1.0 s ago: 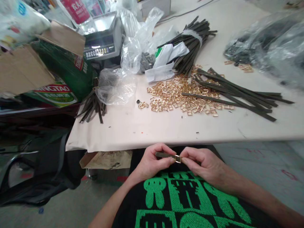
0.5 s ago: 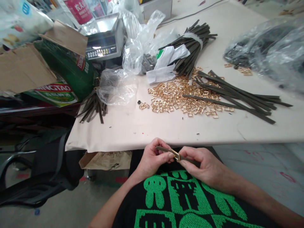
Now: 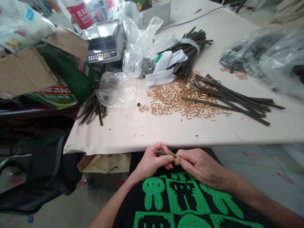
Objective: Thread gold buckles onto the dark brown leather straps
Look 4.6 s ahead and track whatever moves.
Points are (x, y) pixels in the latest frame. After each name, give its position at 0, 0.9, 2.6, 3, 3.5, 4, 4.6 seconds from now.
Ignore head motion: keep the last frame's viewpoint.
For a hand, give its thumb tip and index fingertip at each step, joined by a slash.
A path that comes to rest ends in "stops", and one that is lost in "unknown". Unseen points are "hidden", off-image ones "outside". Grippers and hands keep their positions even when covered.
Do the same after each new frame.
dark brown leather strap: (164, 153) (166, 153) (160, 120) (156, 117) stops
gold buckle: (176, 160) (174, 154) (164, 142) (164, 140) (164, 141) (164, 139) (163, 138)
left hand: (175, 157)/(168, 156) (172, 155)/(167, 156) (166, 142)/(163, 148) (166, 141)/(165, 145) (167, 141)/(166, 143) (166, 141)/(166, 145) (165, 142)/(165, 146)
right hand: (177, 159)/(179, 170) (176, 155)/(184, 167) (160, 131)/(160, 133) (168, 147)/(161, 145) (165, 141)/(169, 148) (163, 145)/(163, 141) (161, 139)/(160, 143)

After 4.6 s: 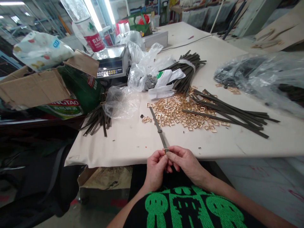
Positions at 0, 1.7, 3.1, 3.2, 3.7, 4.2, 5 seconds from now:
dark brown leather strap: (160, 130) (167, 127) (167, 130) (168, 130) (169, 134) stops
gold buckle: (166, 150) (177, 145) (177, 151) (177, 151) (177, 155) (178, 154) (179, 152)
small dark leather loop: (142, 117) (142, 117) (171, 145) (172, 144) (175, 149) (176, 152) hidden
left hand: (169, 154)/(169, 158) (149, 130)/(148, 135) (174, 143)/(169, 143) (173, 144)/(168, 144) (177, 148)/(173, 147) (176, 150)/(174, 151) (177, 152)/(178, 154)
right hand: (165, 151)/(164, 155) (176, 146)/(175, 148) (180, 152)/(178, 157) (180, 152)/(179, 157) (180, 155)/(180, 162) (179, 156)/(175, 160) (180, 154)/(175, 160)

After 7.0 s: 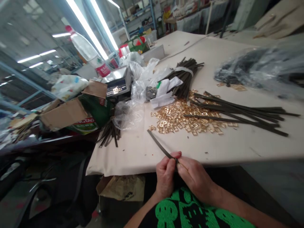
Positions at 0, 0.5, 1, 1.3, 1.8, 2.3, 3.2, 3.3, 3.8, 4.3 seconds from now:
dark brown leather strap: (163, 149) (112, 149) hidden hidden hidden hidden hidden hidden hidden hidden
dark brown leather strap: (223, 119) (223, 119) (223, 119) (223, 119) (218, 114) (201, 146) (216, 167) (214, 167) (198, 171) (202, 170)
left hand: (174, 159)/(180, 155) (125, 141)/(125, 140) unknown

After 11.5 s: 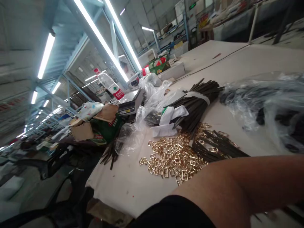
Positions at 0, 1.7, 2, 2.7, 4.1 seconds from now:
dark brown leather strap: hidden hidden hidden outside (150, 209)
handful of dark leather loops: hidden (160, 142) (135, 154) (142, 159) (137, 162)

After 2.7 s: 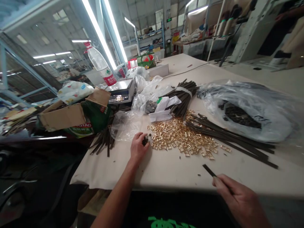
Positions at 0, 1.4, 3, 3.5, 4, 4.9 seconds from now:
dark brown leather strap: (212, 173) (166, 170) (167, 186) (180, 169) (186, 169) (185, 182)
small dark leather loop: hidden (141, 157) (165, 186) (183, 173) (188, 171) hidden
left hand: (148, 142)/(148, 134) (141, 159)/(140, 159) (165, 186)/(164, 188) unknown
right hand: (214, 179)/(218, 192) (167, 171)/(166, 177) (166, 188)/(170, 201) (183, 174)/(182, 184) (188, 171)/(187, 179) (187, 182)/(190, 195)

